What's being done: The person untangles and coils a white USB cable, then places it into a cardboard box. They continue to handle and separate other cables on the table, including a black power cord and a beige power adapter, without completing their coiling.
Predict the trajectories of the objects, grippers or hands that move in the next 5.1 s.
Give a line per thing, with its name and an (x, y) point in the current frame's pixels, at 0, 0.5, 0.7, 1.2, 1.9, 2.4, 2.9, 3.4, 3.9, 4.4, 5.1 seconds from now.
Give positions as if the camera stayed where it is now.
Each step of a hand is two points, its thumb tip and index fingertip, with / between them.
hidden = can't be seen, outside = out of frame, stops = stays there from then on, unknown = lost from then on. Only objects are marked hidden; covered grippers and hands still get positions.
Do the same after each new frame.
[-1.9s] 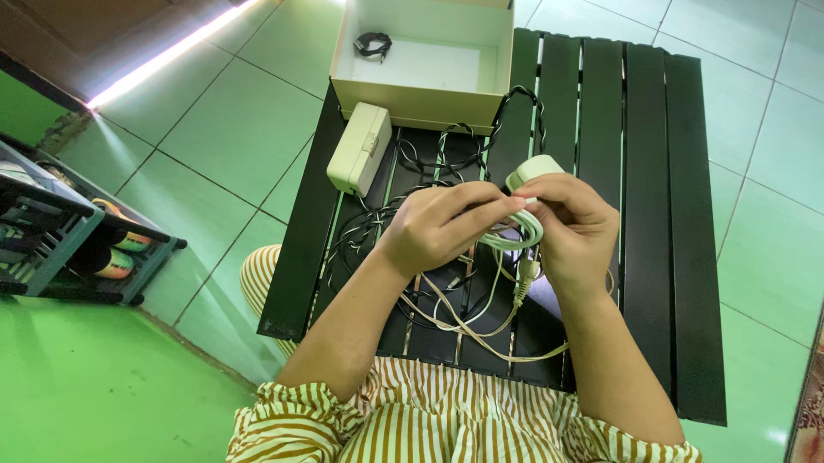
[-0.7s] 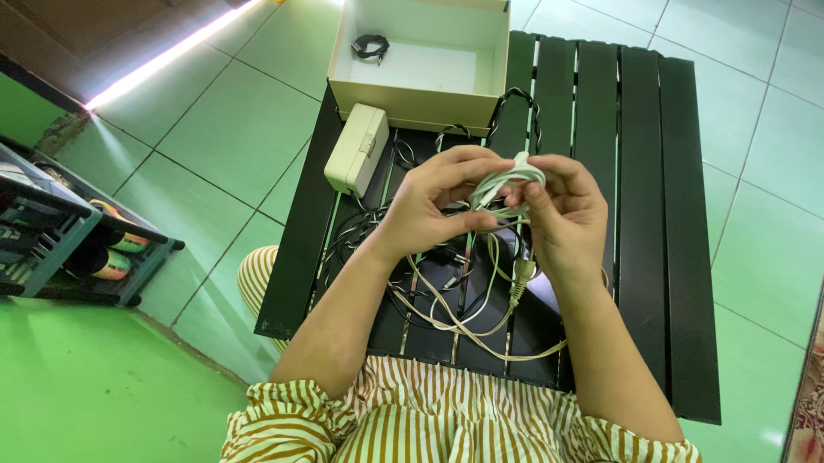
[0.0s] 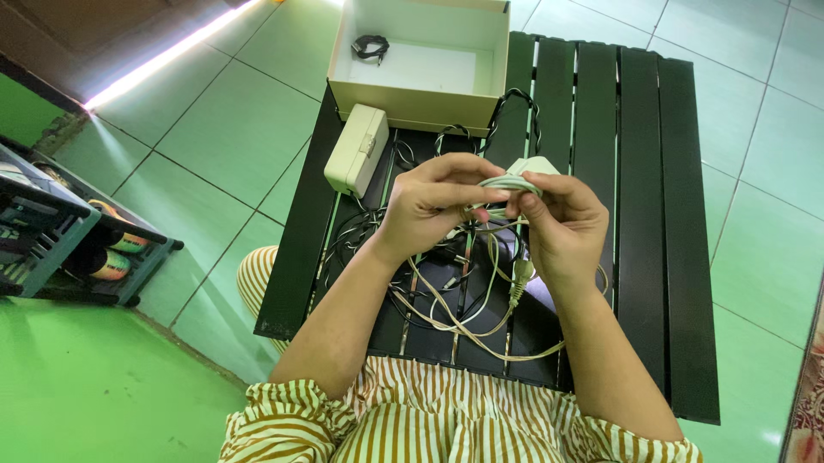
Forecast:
white USB cable: (510, 186) (486, 213) (485, 215) (483, 217) (512, 181) (511, 177) (490, 204) (486, 213) (492, 214) (495, 221) (498, 222)
left hand: (485, 206)/(506, 187) (472, 187)/(490, 198) (479, 187)/(486, 193) (482, 179)/(486, 184) (487, 203)/(491, 137) (484, 185)/(486, 143) (483, 189)/(484, 170) (487, 202)/(473, 194) (485, 197)/(474, 189) (501, 225)/(495, 205) (499, 218)/(495, 200)
right hand: (525, 198)/(527, 178) (505, 200)/(498, 184) (504, 198)/(495, 187) (501, 203)/(493, 189) (537, 177)/(534, 151) (527, 182)/(539, 153) (530, 182)/(526, 153) (515, 207)/(506, 195) (528, 196)/(524, 190) (523, 203)/(541, 183) (532, 192)/(549, 173)

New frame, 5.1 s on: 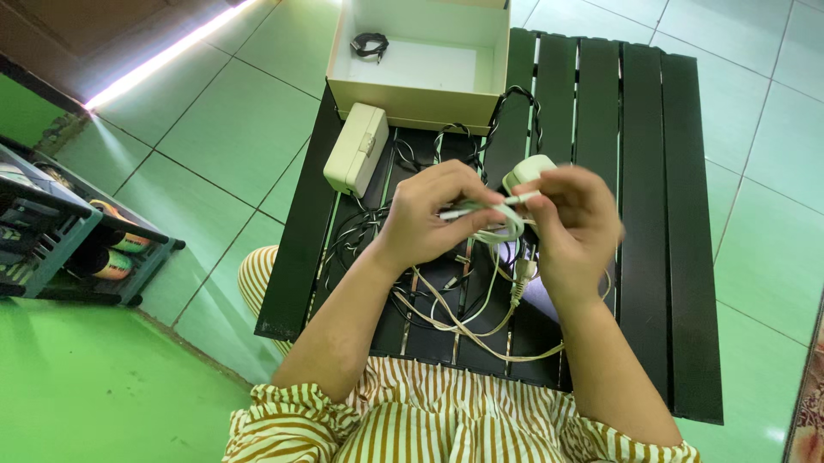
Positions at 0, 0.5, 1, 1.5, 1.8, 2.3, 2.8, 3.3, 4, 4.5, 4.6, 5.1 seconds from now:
white USB cable: (497, 220) (512, 177) (501, 187) (505, 188) (521, 180) (523, 174) (498, 179) (467, 235) (478, 213) (487, 159) (483, 149) (472, 144)
left hand: (498, 217)/(493, 198) (499, 203)/(495, 150) (477, 184)/(475, 169) (476, 179)/(484, 172) (499, 225)/(510, 150) (486, 209)/(499, 150) (479, 186)/(473, 129) (460, 188)/(461, 168) (436, 224)/(412, 159) (472, 332)/(468, 287) (485, 364)/(488, 315) (500, 432)/(504, 383)
right hand: (531, 190)/(547, 170) (518, 185)/(519, 174) (512, 190)/(518, 154) (512, 191)/(517, 154) (531, 179)/(537, 140) (527, 181)/(540, 139) (521, 184)/(528, 168) (494, 209)/(489, 183) (511, 195)/(506, 182) (523, 156)/(518, 149) (517, 142)/(513, 139) (497, 137)/(494, 142)

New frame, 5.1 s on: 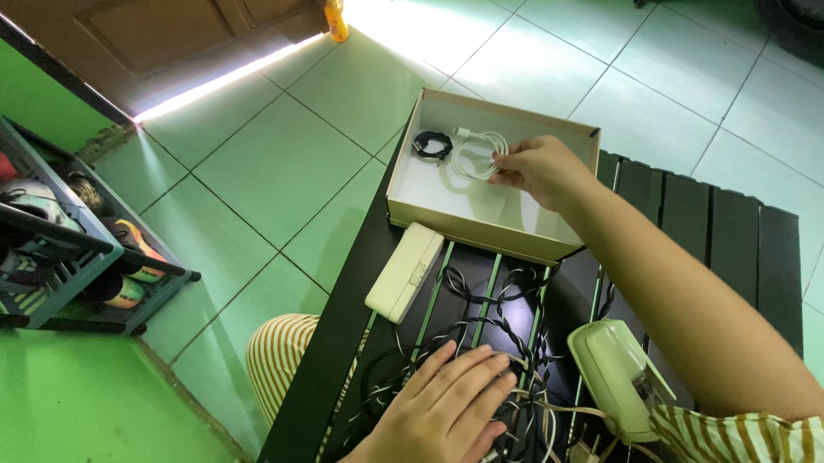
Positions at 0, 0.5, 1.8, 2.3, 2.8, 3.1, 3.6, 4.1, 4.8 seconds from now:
white USB cable: (479, 154) (479, 150) (401, 80) stops
black and white twisted power cord: (500, 315) (500, 315) (500, 315) (500, 315) (500, 315) (500, 315) (500, 315) (460, 210) (465, 193)
left hand: (500, 429)/(505, 380) (500, 428)/(508, 384) (467, 352)/(481, 319) (441, 228)/(431, 168) (460, 184)/(456, 176) (456, 208)/(452, 202) (445, 204)/(442, 186) (438, 200)/(438, 187) (439, 231)/(433, 222)
right hand: (499, 154)/(496, 159) (492, 153)/(496, 163) (499, 156)/(502, 130) (517, 230)/(515, 201) (501, 225)/(505, 209) (491, 237)/(497, 223) (466, 244)/(474, 226) (466, 244)/(471, 235) (521, 204)/(518, 191)

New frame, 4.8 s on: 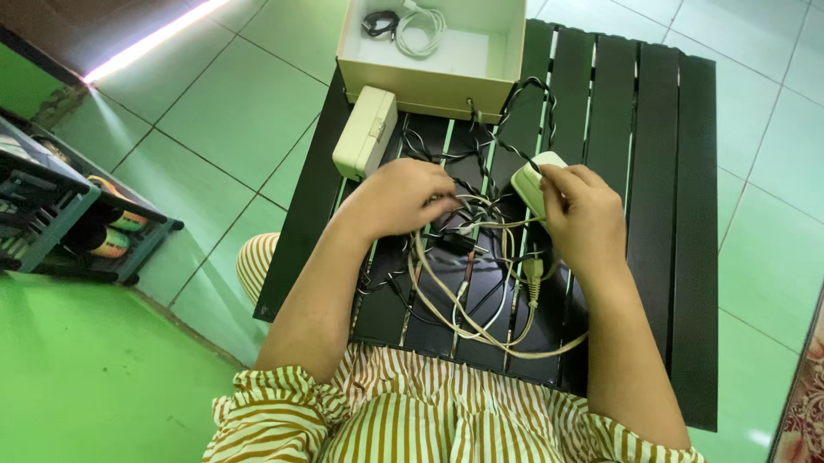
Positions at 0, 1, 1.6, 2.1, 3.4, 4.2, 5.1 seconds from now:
black and white twisted power cord: (487, 167) (501, 181) (492, 183) (492, 188) (506, 181) (501, 167) (512, 156)
beige power cord: (476, 327) (476, 327) (476, 327) (476, 327) (476, 327) (479, 303) (473, 302)
left hand: (455, 208)/(450, 199) (478, 200)/(485, 173) (484, 197)/(476, 177) (458, 183)/(476, 169) (466, 187)/(458, 184) (413, 140)/(411, 134) (452, 154)/(455, 107)
right hand: (546, 181)/(544, 166) (514, 200)/(517, 183) (509, 198)/(509, 179) (500, 216)/(496, 193) (537, 177)/(541, 170) (574, 170)/(573, 156) (554, 175)/(561, 173)

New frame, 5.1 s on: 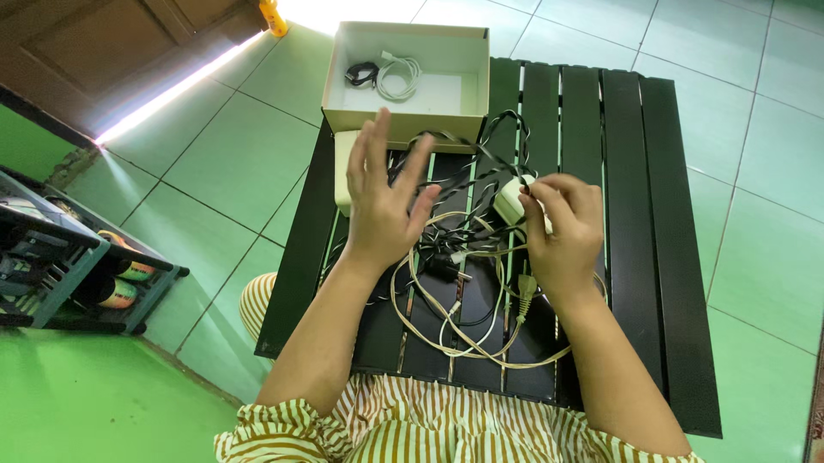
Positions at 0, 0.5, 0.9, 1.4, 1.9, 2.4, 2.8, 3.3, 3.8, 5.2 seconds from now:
black and white twisted power cord: (476, 186) (482, 190) (477, 195) (474, 205) (482, 202) (479, 204) (503, 187) (495, 198) (483, 195) (466, 204)
beige rectangular power adapter: (344, 167) (344, 167) (344, 167) (344, 167) (344, 167) (344, 167) (372, 157) (370, 190) stops
white rounded charger: (519, 205) (519, 205) (519, 205) (519, 205) (519, 205) (519, 205) (541, 206) stops
beige power cord: (457, 328) (457, 328) (457, 328) (457, 328) (457, 328) (457, 328) (453, 318) (449, 322) (449, 331) (436, 322)
left hand: (431, 186)/(428, 144) (459, 250)/(456, 235) (449, 205)/(448, 198) (442, 199)/(440, 186) (464, 218)/(463, 170) (447, 212)/(455, 168) (440, 189)/(432, 169) (435, 204)/(444, 188) (434, 197)/(450, 176) (378, 249)/(373, 235)
right hand: (528, 197)/(533, 195) (536, 190)/(539, 188) (500, 210)/(520, 170) (511, 205)/(512, 184) (507, 201)/(511, 191) (529, 196)/(530, 191) (587, 178)/(583, 175) (564, 193)/(565, 188) (544, 198)/(581, 160) (486, 223)/(488, 214)

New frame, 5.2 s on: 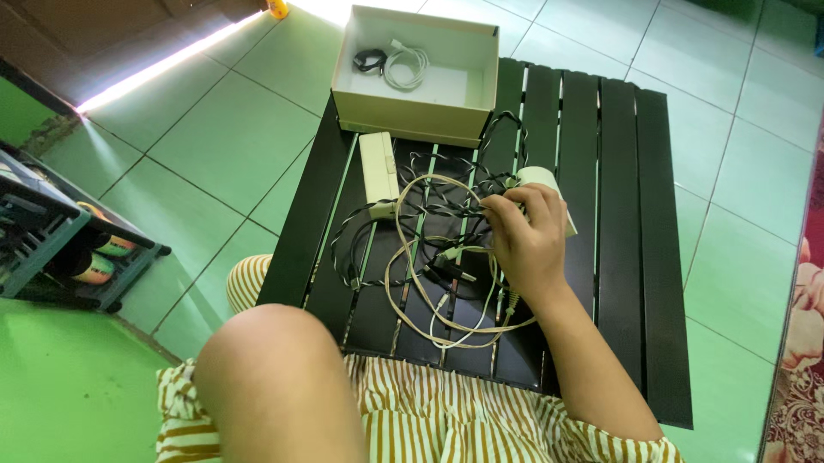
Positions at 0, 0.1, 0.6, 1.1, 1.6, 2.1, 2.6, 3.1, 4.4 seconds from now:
black and white twisted power cord: (463, 199) (463, 199) (463, 199) (463, 199) (463, 199) (476, 201) (483, 196) (462, 201) (495, 195)
beige rectangular power adapter: (379, 172) (379, 172) (379, 172) (379, 172) (379, 172) (379, 172) (371, 158) (357, 166) (391, 206)
beige power cord: (431, 304) (429, 301) (420, 284) (422, 283) (423, 296) (428, 309) (423, 316) (421, 312) (417, 293)
left hand: (379, 230)/(376, 216) (375, 235)/(373, 222) (374, 207)/(371, 193) (374, 210)/(370, 197) (437, 194)/(436, 179) (458, 228)/(462, 208) (432, 216)/(431, 191) (447, 213)/(446, 193) (370, 121)/(368, 133)
right hand: (486, 212)/(488, 202) (488, 210)/(490, 199) (490, 211)/(491, 200) (496, 216)/(495, 204) (485, 218)/(486, 208) (490, 221)/(487, 206) (585, 186)/(586, 184) (495, 212)/(483, 185) (625, 187)/(626, 190)

